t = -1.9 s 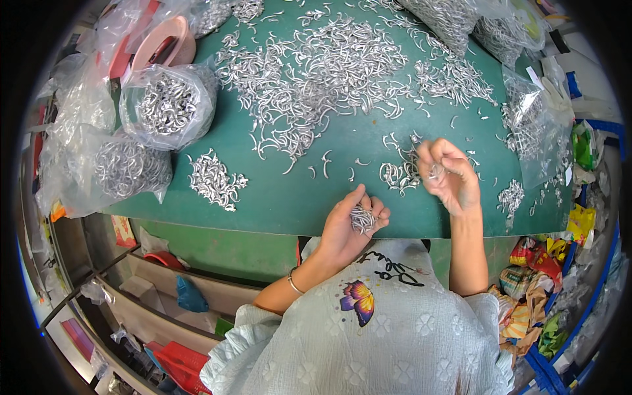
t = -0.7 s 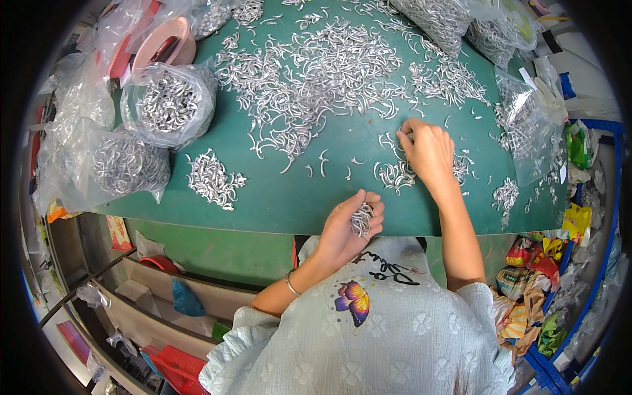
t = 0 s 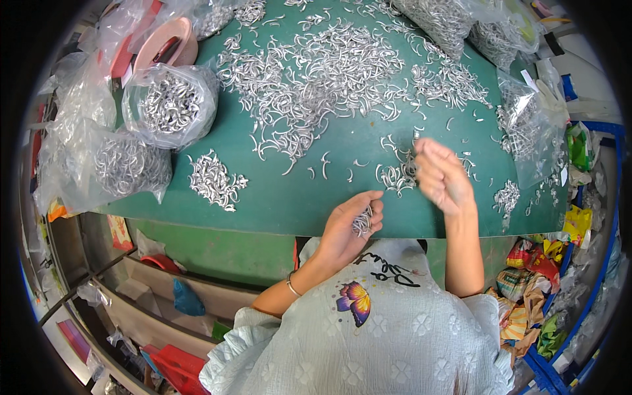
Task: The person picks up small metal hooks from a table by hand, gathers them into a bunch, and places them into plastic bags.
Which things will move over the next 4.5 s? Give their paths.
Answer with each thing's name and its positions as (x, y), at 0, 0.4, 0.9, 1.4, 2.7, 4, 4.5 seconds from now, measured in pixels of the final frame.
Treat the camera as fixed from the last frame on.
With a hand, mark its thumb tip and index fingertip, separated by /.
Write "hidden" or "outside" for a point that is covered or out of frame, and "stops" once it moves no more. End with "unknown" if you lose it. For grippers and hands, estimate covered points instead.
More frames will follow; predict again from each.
large bunch of curved metal hooks: (362, 221) (375, 199) (381, 182) (375, 201) (368, 219) (409, 227) (418, 225)
left hand: (368, 196)/(381, 199) (396, 191)/(399, 190) (395, 161)/(404, 172) (370, 169)/(389, 183) (371, 192)/(386, 202) (417, 200)/(429, 209) (430, 206)/(440, 215)
right hand: (426, 148)/(416, 155) (410, 169)/(395, 174) (458, 146)/(449, 155) (416, 168)/(421, 169) (402, 164)/(409, 164) (448, 173)/(453, 175) (465, 170)/(470, 174)

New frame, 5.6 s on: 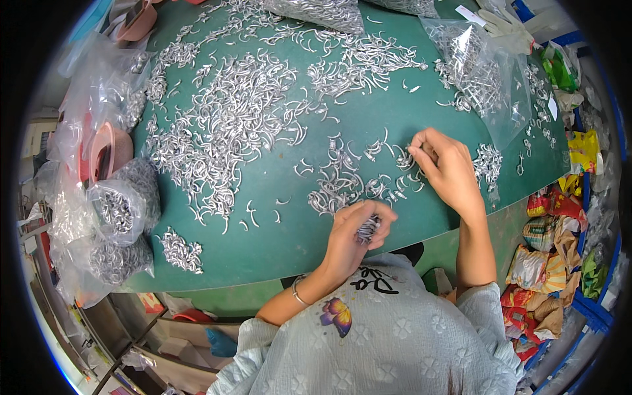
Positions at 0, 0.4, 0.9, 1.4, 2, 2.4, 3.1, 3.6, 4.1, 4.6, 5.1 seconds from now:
large bunch of curved metal hooks: (367, 229) (374, 225) (382, 247) (376, 231) (376, 232) (366, 242) (368, 247) (365, 248) (372, 249) (366, 250) (370, 246)
small bunch of curved metal hooks: hidden hidden hidden hidden hidden hidden hidden hidden (456, 204) (457, 178) (457, 185)
left hand: (369, 203)/(393, 217) (379, 201)/(398, 210) (395, 221)/(393, 251) (378, 201)/(398, 211) (377, 198)/(394, 206) (369, 206)/(381, 234) (371, 215)/(381, 237) (368, 208)/(374, 235) (375, 211)/(381, 236) (371, 214)/(376, 238) (368, 214)/(383, 228)
right hand: (413, 153)/(421, 152) (397, 206)/(398, 200) (396, 215)/(397, 215) (424, 184)/(431, 181) (419, 186)/(420, 178) (421, 175)/(435, 165) (411, 148)/(418, 147) (393, 148)/(403, 148) (480, 190)/(462, 197) (443, 170)/(442, 167) (481, 163)/(455, 154)

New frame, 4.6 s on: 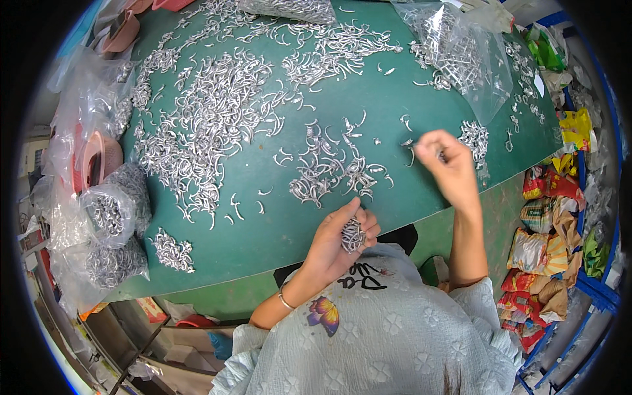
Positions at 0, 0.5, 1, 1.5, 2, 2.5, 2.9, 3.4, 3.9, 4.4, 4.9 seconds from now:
small bunch of curved metal hooks: (441, 156) (442, 163) (427, 173) (382, 163) (382, 163) hidden hidden hidden hidden hidden hidden
small bunch of curved metal hooks: hidden hidden hidden hidden hidden (437, 161) (430, 178) (409, 194) (392, 201) (387, 196) (421, 192)
left hand: (355, 198)/(361, 222) (351, 198)/(368, 211) (350, 198)/(375, 201) (344, 199)/(362, 207) (344, 200)/(349, 226) (340, 193)/(377, 195) (340, 192)/(381, 189) (340, 190)/(379, 181) (339, 190)/(375, 182) (340, 190)/(375, 184) (334, 188)/(374, 177)
right hand: (425, 148)/(425, 146) (465, 139)/(436, 131) (433, 162)/(415, 142) (426, 157)/(422, 146) (411, 161)/(416, 152) (444, 167)/(434, 151) (421, 188)/(418, 179) (403, 202)/(398, 199) (373, 204)/(377, 197) (369, 204)/(368, 193) (432, 164)/(420, 185)

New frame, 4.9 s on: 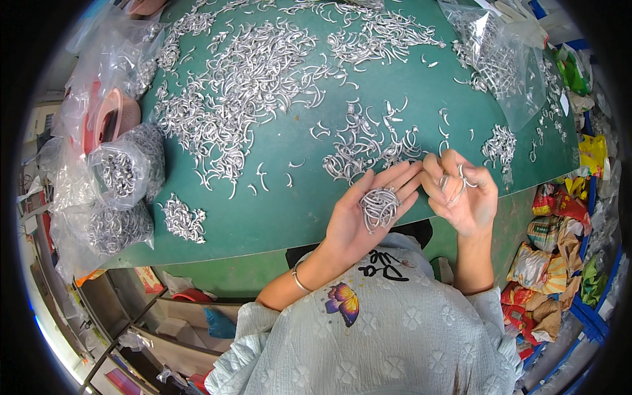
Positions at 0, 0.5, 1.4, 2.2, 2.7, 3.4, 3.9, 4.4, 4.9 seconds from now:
large bunch of curved metal hooks: (379, 207) (375, 207) (389, 205) (385, 209) (376, 196) (330, 198) (331, 209) (346, 215) (346, 215)
small bunch of curved metal hooks: (456, 184) (451, 180) (439, 172) (406, 192) (421, 201) (441, 188) (416, 200) (451, 178) (482, 157)
left hand: (369, 169)/(409, 164) (365, 167)/(408, 163) (377, 171)/(411, 167) (372, 172)/(404, 175) (355, 164)/(388, 145) (317, 165)/(324, 175) (320, 173)/(322, 196) (343, 179)/(347, 203) (346, 179)/(351, 203)
right hand: (469, 158)/(456, 176) (394, 216)/(387, 204) (437, 171)/(430, 171) (395, 191)/(400, 188) (399, 201)/(405, 190) (414, 189)/(414, 185) (401, 194)/(407, 192) (447, 146)/(454, 147) (493, 148)/(489, 151)

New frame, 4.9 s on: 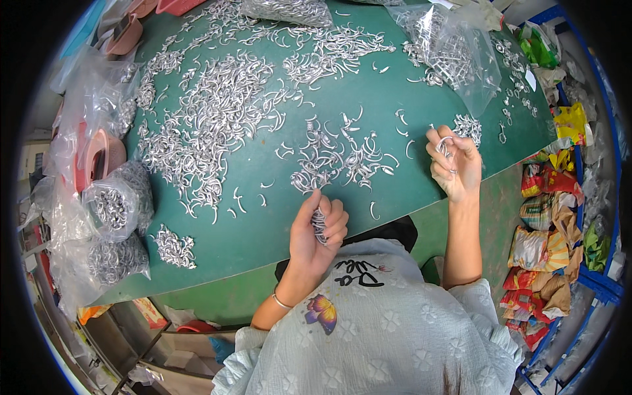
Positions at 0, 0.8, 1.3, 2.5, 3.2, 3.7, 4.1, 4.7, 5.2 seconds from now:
large bunch of curved metal hooks: (319, 225) (325, 229) (334, 233) (318, 227) (294, 216) (333, 246) (341, 235) (337, 231) (321, 237)
small bunch of curved metal hooks: (444, 148) (438, 155) hidden (405, 121) hidden hidden hidden hidden hidden
curved silver metal hook: hidden hidden hidden hidden hidden (399, 151) (385, 168) (397, 147) (412, 191)
left hand: (314, 192)/(321, 213) (322, 196)/(329, 218) (334, 200)/(343, 224) (317, 196)/(323, 218) (291, 187)/(299, 207) (345, 218)/(348, 245) (335, 199)/(356, 211) (324, 198)/(360, 191) (310, 200)/(322, 233)
right hand: (454, 138)/(451, 141) (446, 141)/(443, 154) (369, 155)/(379, 148) (404, 105)/(402, 113) outside (401, 162)/(406, 157) (387, 178)/(386, 172) (408, 151)/(410, 151) (420, 166)/(408, 177)

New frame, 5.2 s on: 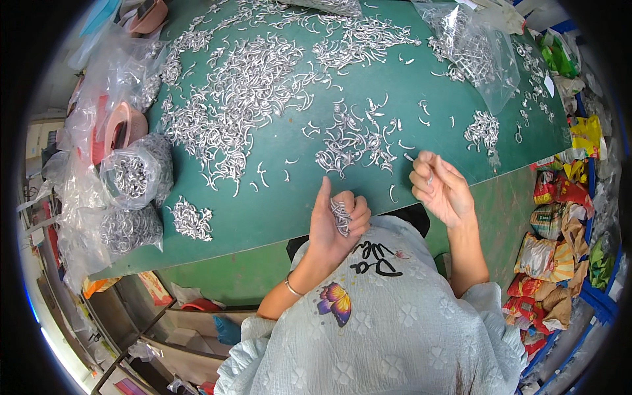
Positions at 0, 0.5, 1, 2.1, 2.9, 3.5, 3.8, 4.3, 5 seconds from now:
large bunch of curved metal hooks: (341, 216) (337, 223) (340, 217) (325, 201) (338, 205) (338, 207) (358, 193) (352, 196) (358, 206)
curved silver metal hook: (431, 178) (414, 172) hidden hidden hidden hidden hidden hidden hidden
curved silver metal hook: hidden hidden hidden hidden hidden (397, 107) (367, 168) hidden hidden
left hand: (332, 179)/(342, 212) (334, 186)/(336, 216) (335, 181)/(338, 210) (322, 168)/(324, 194) (335, 171)/(338, 199) (335, 174)/(341, 199) (349, 162)/(371, 162) (351, 159)/(366, 172) (365, 176)/(372, 202)
right hand: (440, 155)/(428, 164) (409, 174)/(418, 181) (387, 137)/(399, 138) outside (409, 131)/(409, 124) (398, 100)/(398, 101) (376, 169)/(373, 165) (395, 98)/(384, 103) (390, 98)/(380, 97)

